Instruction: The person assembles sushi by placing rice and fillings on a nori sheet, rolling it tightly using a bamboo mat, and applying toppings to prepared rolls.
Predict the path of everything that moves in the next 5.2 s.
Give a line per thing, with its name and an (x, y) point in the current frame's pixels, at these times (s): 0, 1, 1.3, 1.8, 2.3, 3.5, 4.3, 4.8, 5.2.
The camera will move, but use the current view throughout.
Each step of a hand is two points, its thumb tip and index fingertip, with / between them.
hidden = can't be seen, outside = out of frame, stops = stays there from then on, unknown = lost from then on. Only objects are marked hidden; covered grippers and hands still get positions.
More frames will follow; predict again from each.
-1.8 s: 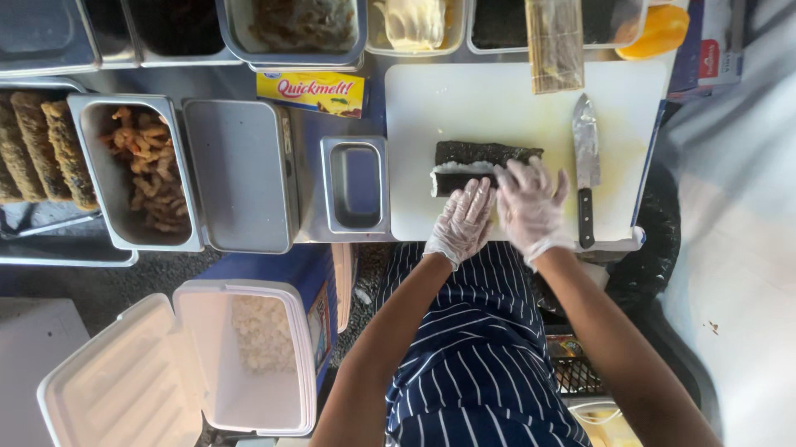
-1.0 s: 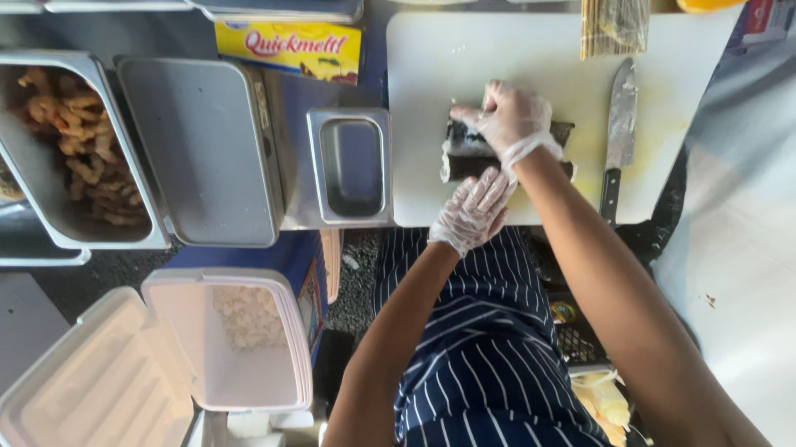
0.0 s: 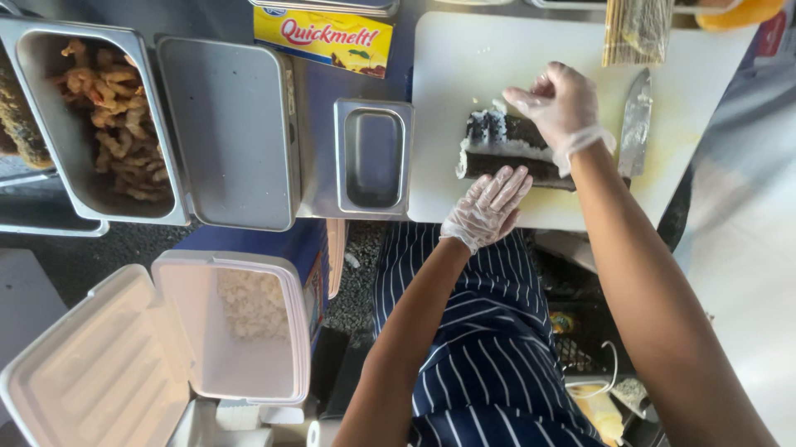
right hand: (506, 102)/(528, 102) (511, 125)/(542, 131) (519, 106)/(550, 110) (523, 117)/(559, 116) (524, 102)/(525, 101) (528, 131)/(565, 132) (547, 143)/(585, 146) (558, 135)/(591, 137) (567, 150)/(606, 150)

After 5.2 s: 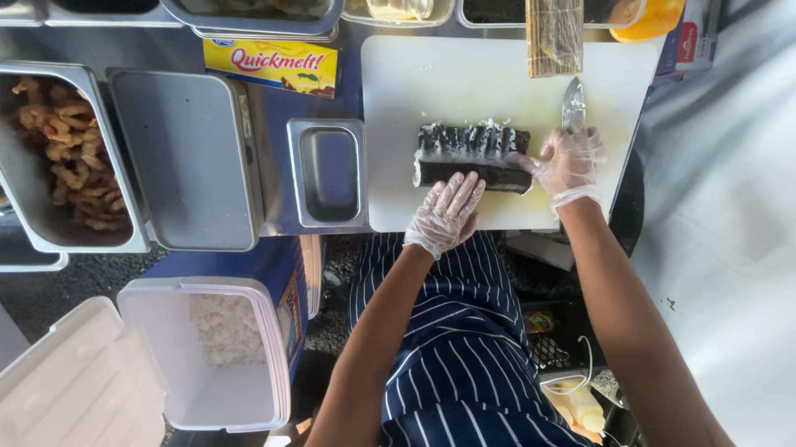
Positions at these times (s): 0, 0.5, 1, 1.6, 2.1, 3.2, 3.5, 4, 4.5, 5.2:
nori sushi roll: (473, 160) (473, 159) (472, 159) (475, 159) (473, 155) (476, 148) (476, 147) (473, 141) (468, 129) (458, 137)
bamboo rolling mat: (555, 36) (555, 36) (555, 36) (555, 36) (555, 36) (555, 36) (555, 36) (555, 36) (555, 36) outside
left hand: (476, 213)/(482, 181) (475, 215)/(481, 183) (473, 214)/(479, 182) (472, 212)/(482, 182) (471, 211)/(480, 179) (469, 211)/(479, 177) (454, 199)/(472, 161) (481, 165)/(470, 120) (489, 149)/(470, 113) (515, 157)/(508, 105)
right hand: (515, 158)/(549, 157) (516, 146)/(553, 139) (529, 122)/(521, 109) (485, 123)/(482, 117) (498, 146)/(511, 146) (543, 143)/(546, 146) (476, 189)/(491, 155) (465, 177)/(476, 132) (468, 148)/(480, 114) (532, 51)/outside

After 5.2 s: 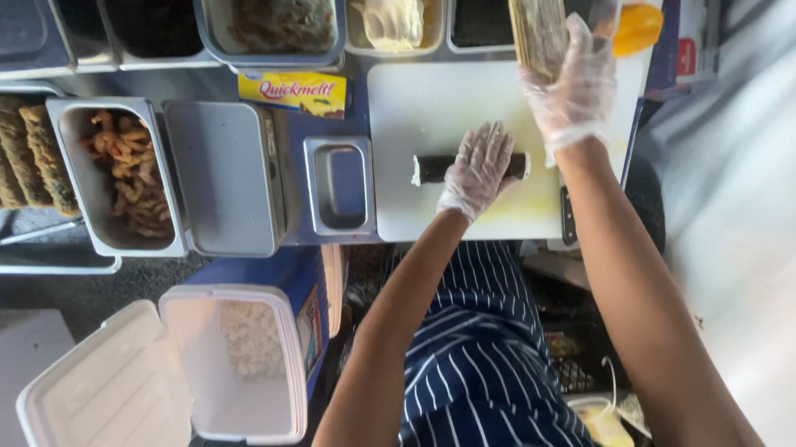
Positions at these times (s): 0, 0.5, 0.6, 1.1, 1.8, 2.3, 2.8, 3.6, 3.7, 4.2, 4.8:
nori sushi roll: (470, 168) (484, 179) (484, 179) (484, 179) (484, 179) (484, 179) (484, 179) (484, 179) (484, 179) hidden hidden
bamboo rolling mat: (541, 37) outside outside (459, 119) (359, 341) (225, 406) (240, 370) (478, 430) (483, 403) (530, 247) (504, 244)
left hand: (518, 185)/(510, 138) (488, 175)/(466, 126) (470, 180)/(441, 135) (369, 323)/(330, 302) outside outside (297, 385)/(306, 343) (437, 392)/(433, 378) (454, 387)/(442, 383) (501, 223)/(494, 178) (507, 244)/(491, 201)
right hand: (527, 91)/(570, 43) (521, 46)/(565, 3) (518, 44)/outside (438, 75)/(466, 12) (393, 227)/(386, 190) (312, 324)/(298, 297) (312, 343)/(300, 322) (565, 353)/(557, 333) (565, 360)/(557, 341) (535, 227)/(541, 186) (503, 236)/(515, 202)

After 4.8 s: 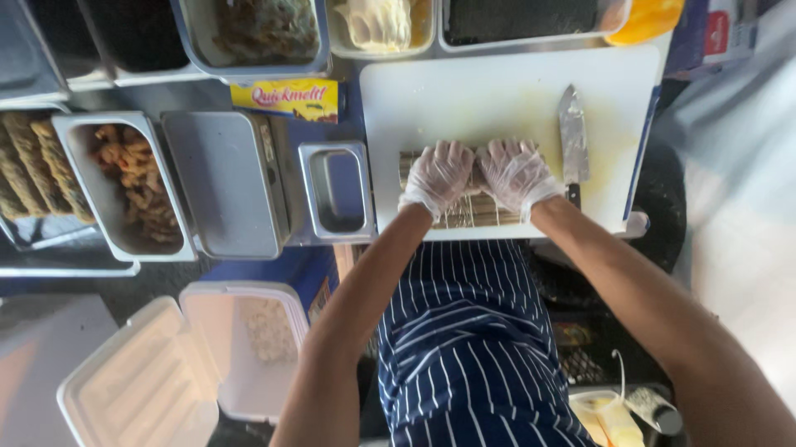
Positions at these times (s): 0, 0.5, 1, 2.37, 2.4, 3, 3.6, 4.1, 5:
bamboo rolling mat: (470, 189) (475, 190) (485, 188) (508, 152) (512, 157) (491, 191) (499, 192) stops
black-handled kitchen knife: (573, 149) (568, 165) (573, 160) stops
left hand: (479, 194)/(464, 150) (485, 203)/(464, 158) (455, 198)/(443, 148) (418, 194)/(403, 195) (421, 204)/(408, 205) (437, 221)/(422, 196) (426, 205)/(430, 176) (428, 206)/(422, 176) (431, 203)/(431, 179)
right hand: (477, 186)/(489, 151) (567, 216)/(587, 199) (517, 193)/(533, 152) (598, 246)/(594, 228) (585, 241)/(583, 229) (450, 192)/(436, 157) (453, 200)/(441, 161) stops

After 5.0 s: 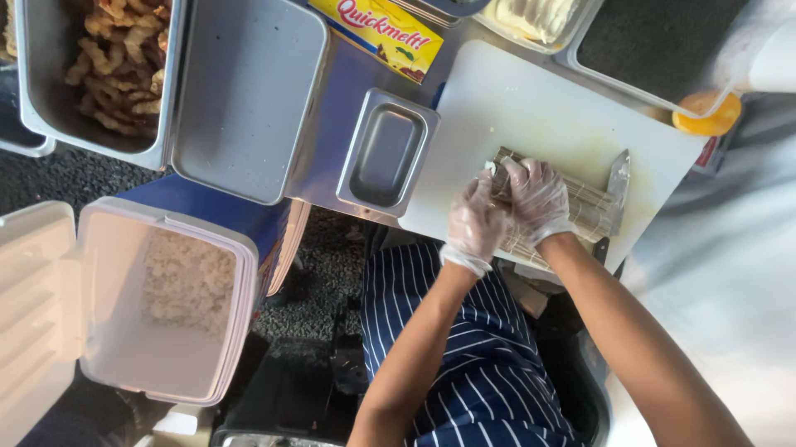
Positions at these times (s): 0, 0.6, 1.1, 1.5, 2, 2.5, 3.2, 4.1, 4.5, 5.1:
nori sushi roll: (495, 174) hidden hidden hidden (550, 177) stops
bamboo rolling mat: (552, 210) (550, 211) (553, 205) (545, 207) (676, 170) (537, 181) (515, 186) (498, 177) (507, 189) (505, 198)
left hand: (485, 203)/(490, 178) (482, 186)/(499, 169) (463, 185)/(485, 162) (477, 211)/(470, 204) (570, 131)/(552, 120) (564, 231)/(598, 172) (547, 228)/(561, 176) (534, 224)/(541, 172) (491, 205)/(492, 144) (507, 219)/(498, 173)
right hand: (492, 201)/(508, 163) (485, 202)/(506, 161) (484, 192)/(503, 152) (559, 241)/(569, 241) (736, 239)/(752, 254) (576, 242)/(584, 220) (571, 241)/(613, 204) (563, 241)/(582, 195) (538, 208)/(554, 179) (502, 209)/(525, 185)

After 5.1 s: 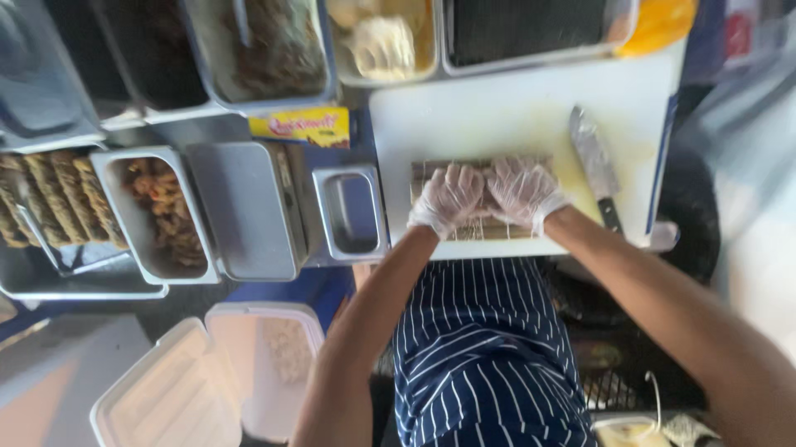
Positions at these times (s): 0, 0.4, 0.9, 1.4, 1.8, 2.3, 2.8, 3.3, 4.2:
bamboo rolling mat: (483, 197) (489, 165) (530, 90) (501, 141) (499, 190) (504, 188) (499, 184) (500, 175) (508, 156)
left hand: (492, 216)/(468, 176) (436, 207)/(430, 209) (428, 158)/(416, 155) (454, 189)/(453, 192) (467, 227)/(433, 203) (498, 209)/(482, 170) (500, 213)/(518, 172) (514, 202)/(511, 156) (498, 191)/(486, 164)
right hand: (484, 209)/(497, 178) (539, 196)/(553, 188) (632, 160)/(648, 153) (549, 156)/(549, 135) (479, 208)/(488, 165) (495, 205)/(513, 175) (514, 160)/(516, 143) (534, 164)/(536, 138) (494, 185)/(506, 166)

